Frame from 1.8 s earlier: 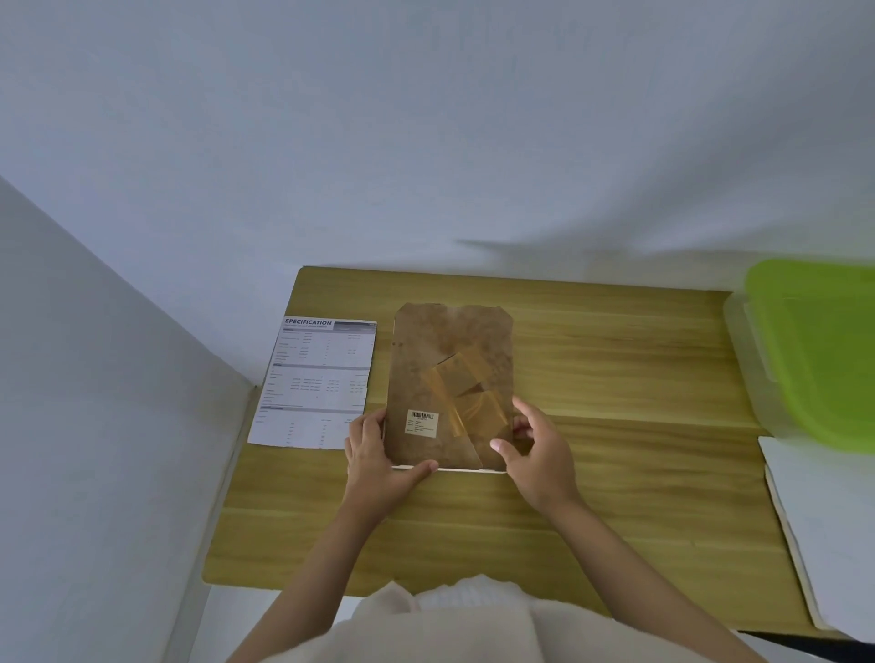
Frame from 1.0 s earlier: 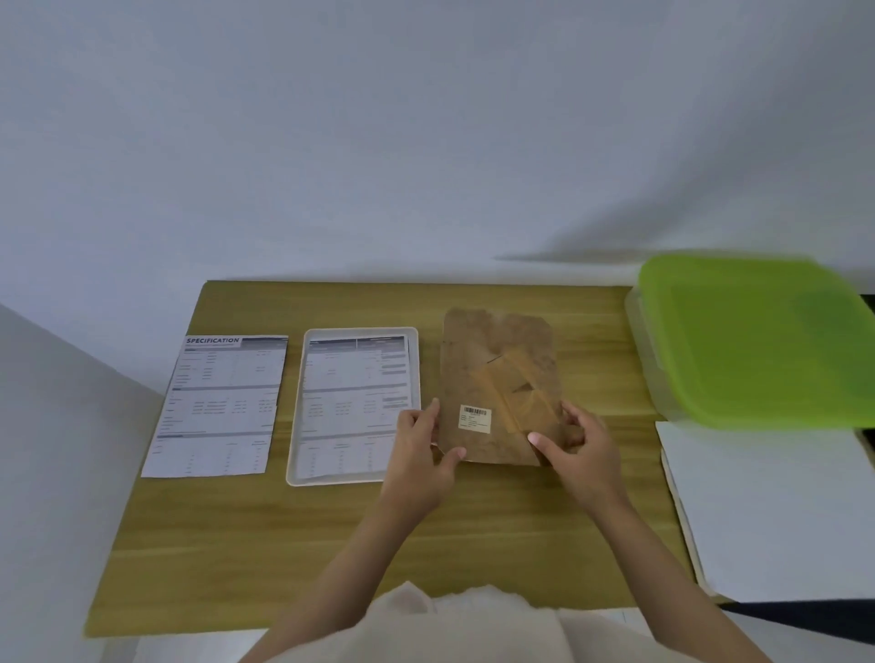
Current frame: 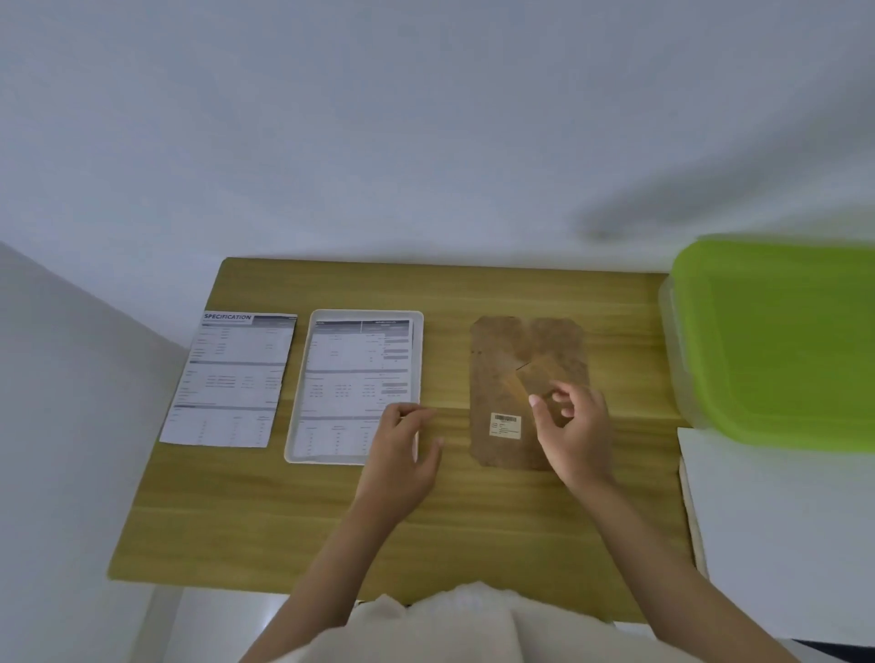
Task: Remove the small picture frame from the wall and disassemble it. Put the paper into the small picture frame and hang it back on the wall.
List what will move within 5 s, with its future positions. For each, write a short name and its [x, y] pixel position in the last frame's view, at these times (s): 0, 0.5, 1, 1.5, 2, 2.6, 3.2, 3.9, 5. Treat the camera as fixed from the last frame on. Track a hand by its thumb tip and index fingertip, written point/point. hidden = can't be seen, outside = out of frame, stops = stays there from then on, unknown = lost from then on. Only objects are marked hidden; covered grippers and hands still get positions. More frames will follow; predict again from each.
printed sheet with dark header: [355, 388] [355, 388] [354, 384] [370, 369] [518, 438] [713, 520] [711, 509] [735, 496] [735, 496]
left hand: [440, 440]/[436, 410] [306, 432]/[296, 397] [310, 436]/[302, 397] [310, 419]/[309, 387] [459, 482]/[465, 445] [698, 574]/[688, 533] [702, 567]/[689, 528] [366, 475]/[363, 456] [168, 425]/[168, 402]
right hand: [531, 401]/[548, 387] [393, 410]/[416, 388] [396, 401]/[396, 390] [415, 392]/[416, 383] [576, 473]/[582, 462] [813, 566]/[811, 551] [812, 556]/[812, 538] [477, 461]/[478, 436] [252, 389]/[258, 366]

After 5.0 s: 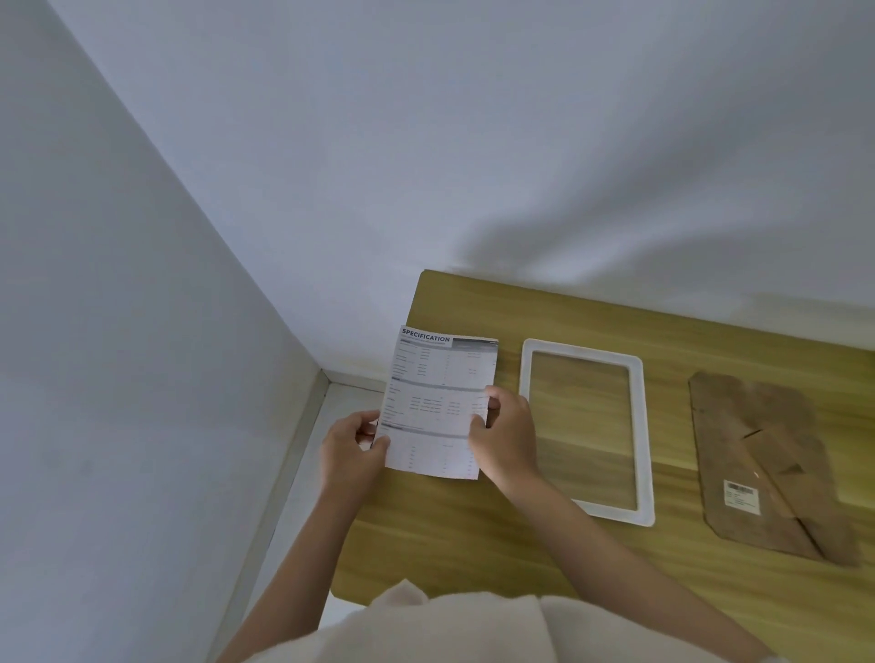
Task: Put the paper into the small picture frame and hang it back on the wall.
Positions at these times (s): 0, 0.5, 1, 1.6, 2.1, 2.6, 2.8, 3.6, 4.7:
brown frame backing board: [768, 465] [768, 465] [768, 465] [768, 465] [768, 465] [768, 465] [763, 464] [704, 458] [578, 426]
specification sheet with truck photo: [436, 403] [524, 405] [581, 430] [579, 431] [577, 429] [577, 429] [577, 429] [577, 429] hidden
left hand: [385, 438]/[383, 413] [473, 437]/[471, 403] [533, 463]/[530, 424] [533, 465]/[529, 425] [576, 458]/[571, 431] [750, 527]/[715, 488] [744, 527]/[706, 486] [662, 523]/[648, 474] [521, 474]/[515, 439]
right hand: [479, 416]/[480, 391] [581, 424]/[583, 391] [632, 445]/[638, 420] [628, 445]/[636, 417] [686, 469]/[689, 445] [852, 518]/[857, 495] [831, 511]/[837, 487] [764, 498]/[780, 472] [629, 464]/[641, 440]

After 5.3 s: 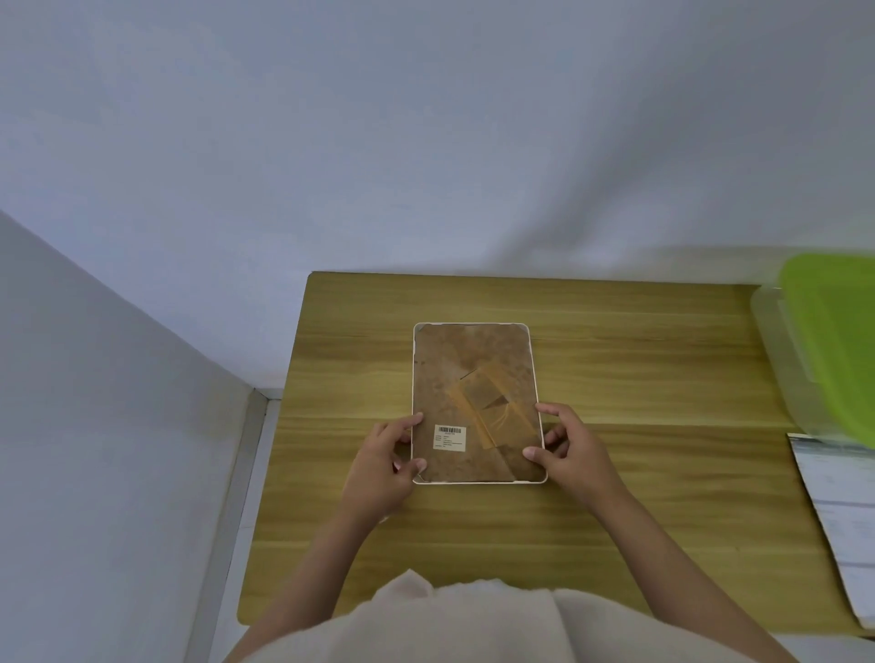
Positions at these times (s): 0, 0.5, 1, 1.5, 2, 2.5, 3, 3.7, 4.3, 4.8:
small white picture frame: [477, 403] [476, 402] [474, 401] [478, 403] [477, 404] [480, 406] [487, 420] [483, 367] [462, 378] [568, 379]
specification sheet with truck photo: hidden hidden hidden hidden hidden hidden hidden [473, 365] [463, 374] [573, 376]
left hand: [422, 463]/[421, 412] [423, 457]/[428, 397] [422, 460]/[426, 398] [424, 461]/[428, 399] [422, 461]/[424, 404] [423, 476]/[424, 423] [437, 482]/[425, 430] [494, 480]/[493, 407] [406, 433]/[393, 379] [487, 438]/[486, 371]
right hand: [525, 452]/[532, 407] [520, 441]/[530, 400] [504, 365]/[514, 327] [514, 392]/[518, 356] [517, 481]/[530, 408] [528, 479]/[530, 422] [511, 452]/[539, 432] [484, 370]/[527, 309] [533, 377]/[542, 336] [640, 393]/[659, 343]

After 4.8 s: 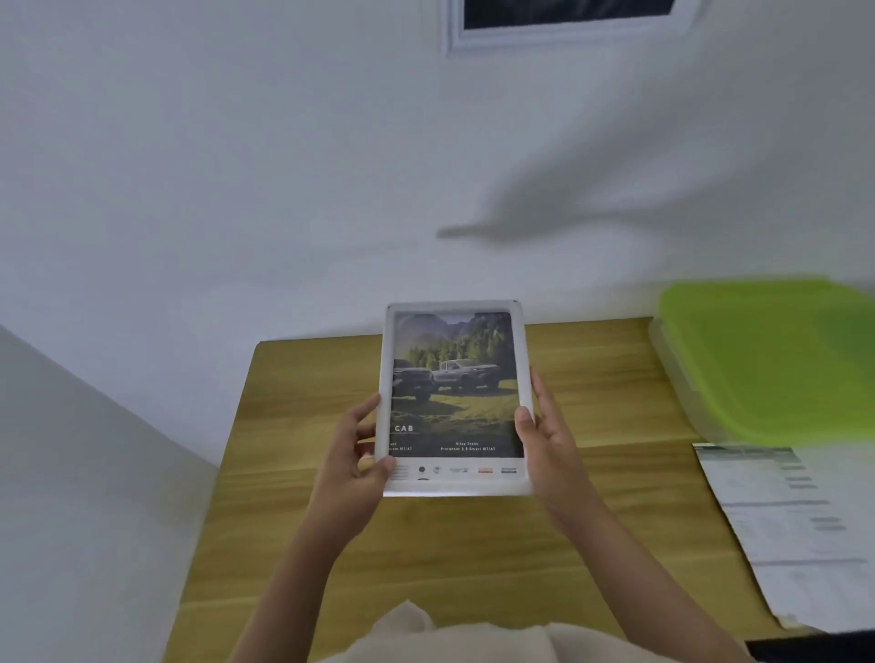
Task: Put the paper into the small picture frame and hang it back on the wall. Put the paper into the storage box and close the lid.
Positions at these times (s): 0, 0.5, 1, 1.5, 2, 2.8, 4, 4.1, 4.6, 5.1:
small white picture frame: [454, 398] [835, 134] outside outside outside outside hidden hidden hidden hidden
specification sheet with truck photo: [454, 394] [838, 130] outside outside outside outside hidden hidden hidden hidden
green plastic lid: [777, 360] [777, 360] [777, 360] [777, 360] [777, 360] [777, 360] [759, 358] [740, 359] [539, 388] [481, 409]
left hand: [393, 461]/[384, 398] [743, 226]/[784, 122] outside outside outside [775, 203]/[731, 166] [723, 376]/[692, 332] [694, 377]/[665, 332] [463, 422]/[450, 377] [398, 437]/[394, 392]
right hand: [513, 402]/[524, 359] outside outside outside outside outside outside outside [647, 371]/[675, 348] [565, 406]/[595, 384]

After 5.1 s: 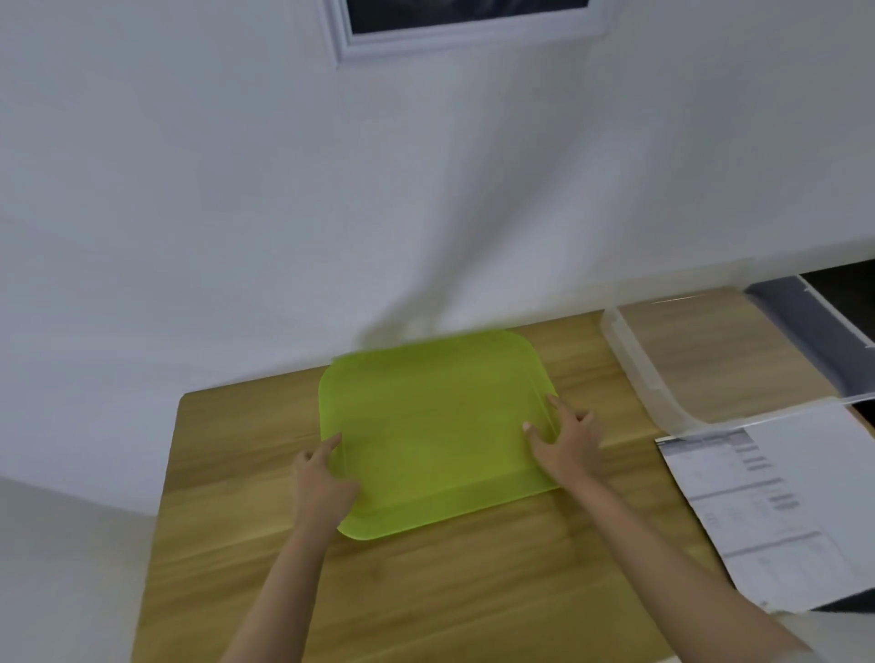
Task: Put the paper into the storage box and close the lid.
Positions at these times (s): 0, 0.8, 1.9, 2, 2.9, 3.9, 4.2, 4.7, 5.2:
printed sheet with dark header: [755, 517] [755, 517] outside outside [685, 357] [683, 362] [683, 362] [683, 362] hidden
green plastic lid: [440, 432] [427, 422] [427, 422] [427, 422] [427, 422] [427, 422] [444, 426] [455, 417] [631, 380]
stack of white paper: [823, 492] [823, 492] outside outside [724, 353] [740, 351] stops
left hand: [351, 488]/[341, 436] [587, 498]/[574, 462] [858, 536]/[847, 499] outside/[867, 483] [654, 337]/[641, 320] [490, 417]/[469, 394] [371, 480]/[336, 458] [357, 464]/[336, 434] [545, 418]/[525, 386]
right hand: [524, 423]/[551, 394] [774, 556]/[812, 545] outside outside [758, 392]/[773, 372] [608, 401]/[613, 372] [534, 418]/[549, 397] [545, 394]/[575, 366] [756, 343]/[777, 325]

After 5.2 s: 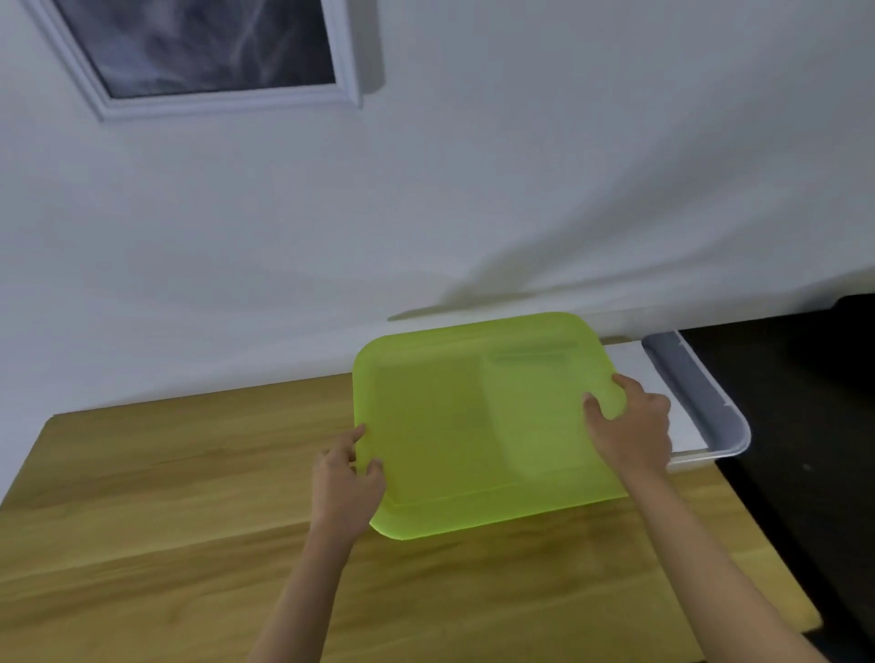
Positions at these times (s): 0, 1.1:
green plastic lid: [492, 424] [597, 397]
left hand: [374, 458]/[364, 424] [516, 423]/[500, 391]
right hand: [588, 394]/[616, 376] [687, 376]/[707, 365]

